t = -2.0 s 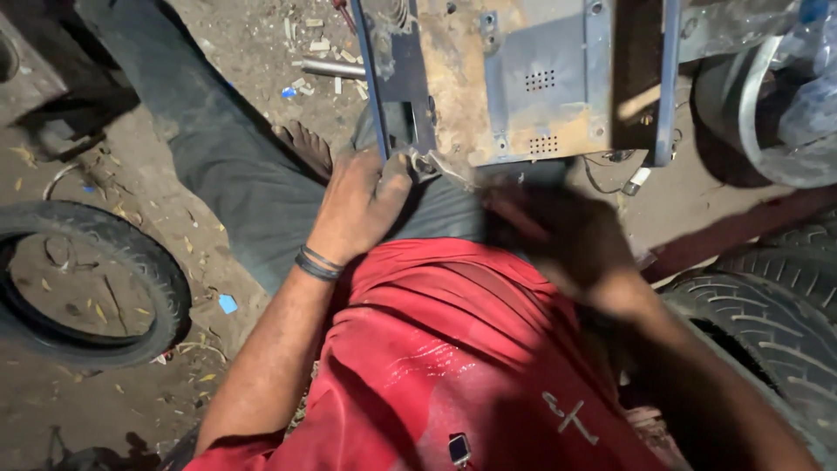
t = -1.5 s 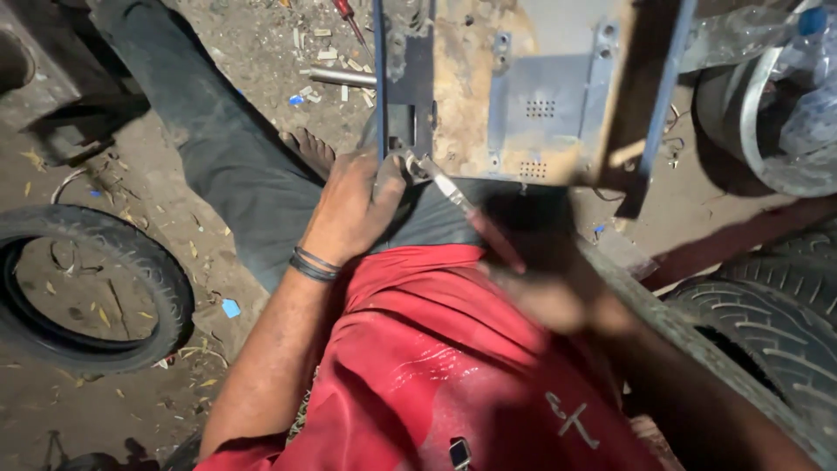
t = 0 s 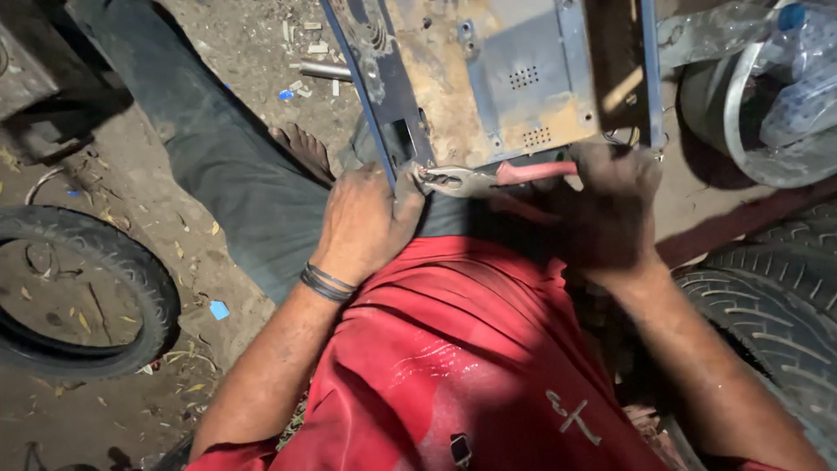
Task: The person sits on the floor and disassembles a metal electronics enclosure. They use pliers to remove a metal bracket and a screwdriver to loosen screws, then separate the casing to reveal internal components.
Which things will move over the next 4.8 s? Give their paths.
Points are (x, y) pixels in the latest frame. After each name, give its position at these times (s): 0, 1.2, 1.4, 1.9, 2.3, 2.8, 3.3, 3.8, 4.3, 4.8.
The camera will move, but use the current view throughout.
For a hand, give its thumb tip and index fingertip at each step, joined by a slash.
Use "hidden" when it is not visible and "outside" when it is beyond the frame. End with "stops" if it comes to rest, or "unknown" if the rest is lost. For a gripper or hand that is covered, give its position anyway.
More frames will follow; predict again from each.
rusty blue metal enclosure cover: (497, 39) (481, 31) (480, 28) (483, 28) (491, 22) (495, 26) (491, 24) (484, 30) (487, 25) (488, 23)
red-handled pliers: (504, 183) (514, 196) (499, 205) (489, 213) (480, 217) (489, 200) (470, 190) (485, 162) (499, 191) (487, 197)
small metal fitting: (422, 175) (426, 170) (426, 166) (428, 158) (439, 155) (443, 159) (438, 160) (431, 161) (432, 158) (424, 157)
left hand: (414, 190)/(394, 184) (409, 173)/(399, 168) (412, 171)/(396, 169) (417, 165)/(401, 165) (440, 168)/(411, 168) (428, 165)/(417, 153) (430, 161)/(421, 144) (408, 168)/(406, 172) (417, 159)/(409, 166) (407, 157)/(407, 158)
right hand: (504, 208)/(521, 172) (542, 258)/(509, 202) (529, 251)/(497, 212) (503, 256)/(485, 217) (484, 276)/(477, 221) (485, 258)/(483, 211) (475, 217)/(491, 197) (478, 217)/(477, 197) (532, 246)/(491, 189) (494, 236)/(486, 210)

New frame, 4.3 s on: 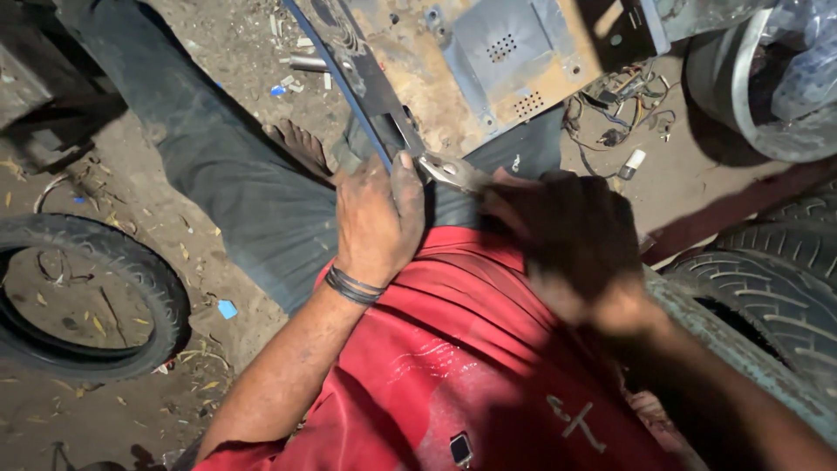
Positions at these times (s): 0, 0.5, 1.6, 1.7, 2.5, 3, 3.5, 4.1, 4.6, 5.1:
rusty blue metal enclosure cover: (471, 24) (471, 22) (453, 16) (451, 20) (444, 21) (468, 1) outside (492, 19) (472, 13) (512, 15)
red-handled pliers: (494, 192) (485, 198) (485, 182) (462, 208) (466, 173) (462, 29) stops
left hand: (408, 164)/(401, 172) (400, 163)/(400, 163) (389, 168)/(393, 151) (386, 168)/(393, 154) (385, 173)/(391, 184) (416, 167)/(410, 158) (441, 194)/(419, 166) (394, 216)/(394, 182) (286, 179)/(281, 154) (449, 137)/(392, 55)
right hand: (532, 246)/(486, 191) (494, 237)/(485, 210) (482, 247)/(471, 197) (478, 242)/(470, 193) (466, 217)/(473, 157) (451, 154)/(446, 134) (439, 205)/(427, 187) (419, 199)/(405, 176) (406, 197)/(402, 178) (588, 140)/(551, 171)

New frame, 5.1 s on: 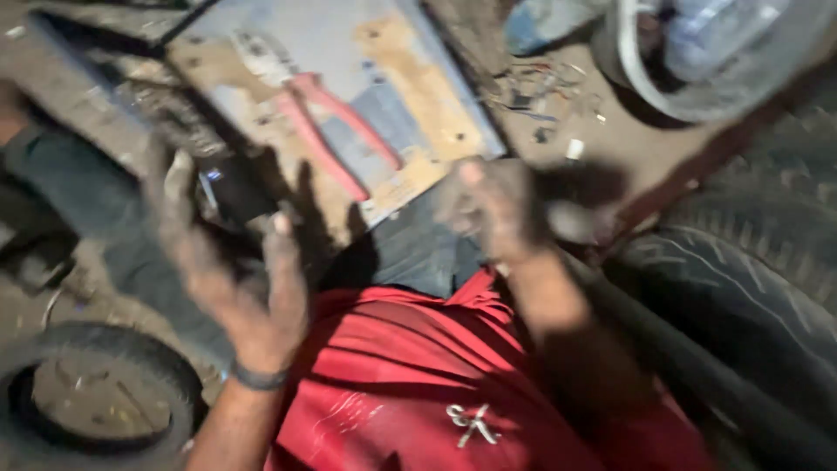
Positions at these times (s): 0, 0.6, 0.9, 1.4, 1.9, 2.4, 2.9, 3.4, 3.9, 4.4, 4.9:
rusty blue metal enclosure cover: (307, 92) (317, 95) (316, 82) (321, 93) (322, 81) (314, 74) (316, 76) (316, 86) outside (705, 9) (493, 104)
red-handled pliers: (307, 102) (307, 102) (290, 123) (546, 28) (476, 170) (476, 170) (476, 170) (476, 170) (476, 170) (476, 170) hidden
left hand: (286, 214)/(195, 162) (259, 196)/(231, 145) (284, 189)/(233, 138) (242, 197)/(257, 146) (284, 192)/(244, 134) (293, 189)/(240, 126) (290, 187)/(246, 130) (200, 158)/(244, 135) (204, 156)/(197, 110) (201, 218)/(204, 208) (249, 224)/(239, 215)
right hand: (469, 164)/(454, 197) (330, 179)/(317, 101) (316, 172)/(276, 87) (541, 24)/(549, 26) (588, 29)/(591, 23) (204, 35)/(197, 17) (258, 38)/(258, 22) (437, 22)/(410, 23) (564, 75)/(537, 41) (673, 92)/(791, 32) (525, 136)/(545, 57)

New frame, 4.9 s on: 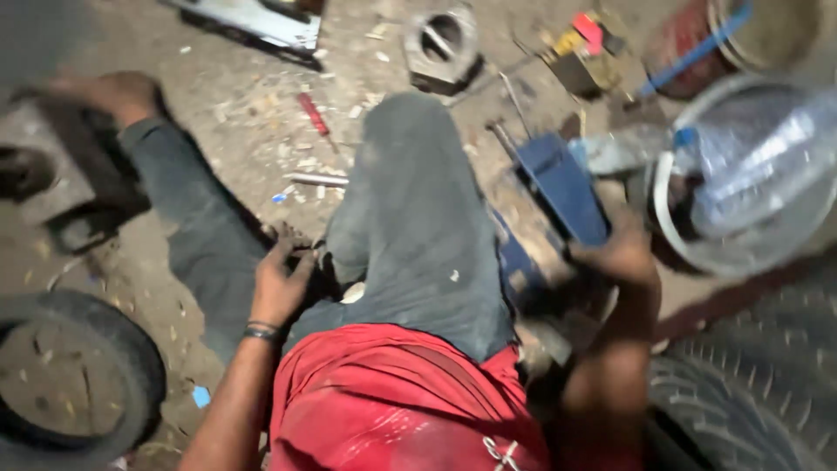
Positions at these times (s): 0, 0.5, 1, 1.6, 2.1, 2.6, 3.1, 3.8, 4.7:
gray chassis with fan grille and transformer: (262, 16) (262, 16) (262, 16) (285, 53) (303, 81) (298, 85) (269, 88) (273, 83) (261, 71)
red-handled screwdriver: (316, 120) (316, 120) (316, 120) (316, 120) (316, 120) (316, 120) (316, 120) (375, 124) hidden
left hand: (311, 253)/(304, 243) (331, 244)/(321, 236) (302, 185)/(287, 159) unknown
right hand: (571, 250)/(602, 192) (580, 151)/(595, 133) (332, 120)/(334, 108) (344, 131)/(349, 126) (368, 102)/(369, 103) (376, 73)/(377, 80) (347, 130)/(337, 85) (370, 138)/(363, 109) (396, 118)/(403, 111)

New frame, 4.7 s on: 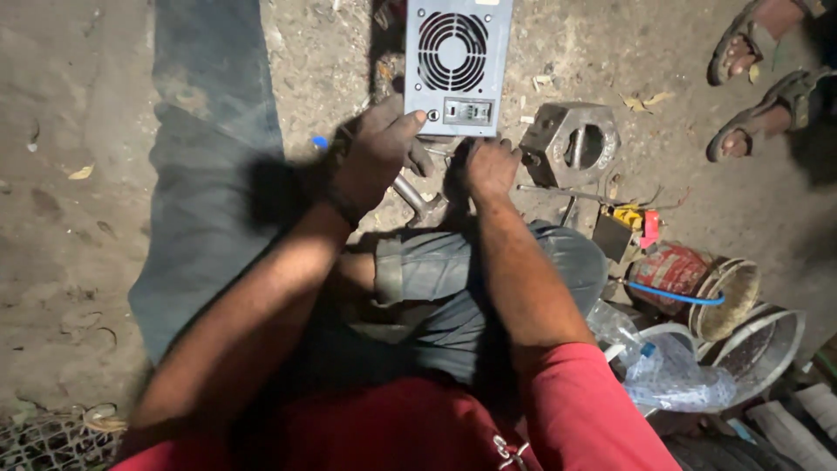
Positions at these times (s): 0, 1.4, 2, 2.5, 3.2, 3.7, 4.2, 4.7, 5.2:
gray chassis with fan grille and transformer: (454, 33) outside (438, 7) (438, 3) (445, 13) (447, 21) (451, 36) (514, 8) (449, 65)
red-handled screwdriver: hidden (544, 190) (503, 121) (560, 148) (568, 67) (555, 123) (502, 149) (664, 137) (589, 137)
left hand: (419, 111)/(435, 110) (413, 54)/(406, 65) (408, 52)/(400, 70) (410, 50)/(405, 67) (424, 87)/(418, 61) (407, 100)/(411, 67) (401, 97)/(406, 86) (455, 38)/(447, 19) (387, 151)/(392, 135)
right hand: (471, 144)/(478, 141) (559, 182)/(554, 173) (610, 141)/(546, 157) (690, 185)/(588, 187) (682, 32)/(621, 30) (561, 108)/(562, 111) (489, 158)/(503, 139) (695, 159)/(680, 140) (609, 145)/(605, 129)

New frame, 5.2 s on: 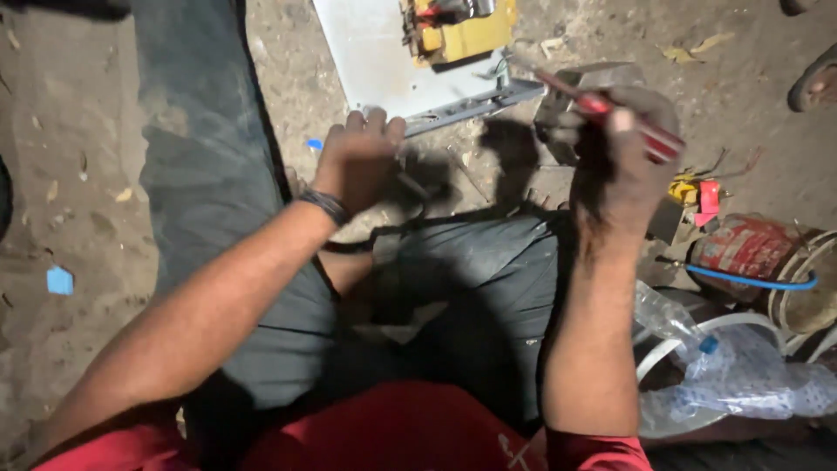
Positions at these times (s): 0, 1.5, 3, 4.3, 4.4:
gray chassis with fan grille and transformer: (425, 46) (439, 66) (430, 65) (443, 81) (446, 82)
red-handled screwdriver: (602, 107) (442, 167) (416, 146) (416, 190) (418, 190)
left hand: (387, 146)/(390, 130) (386, 151)/(404, 141) (390, 182)/(387, 95) (395, 119)/(379, 111) (396, 118)/(381, 112)
right hand: (623, 116)/(621, 96) (432, 170)/(459, 172) (431, 180)/(430, 150) (426, 216)/(434, 187) (423, 207)/(435, 190)

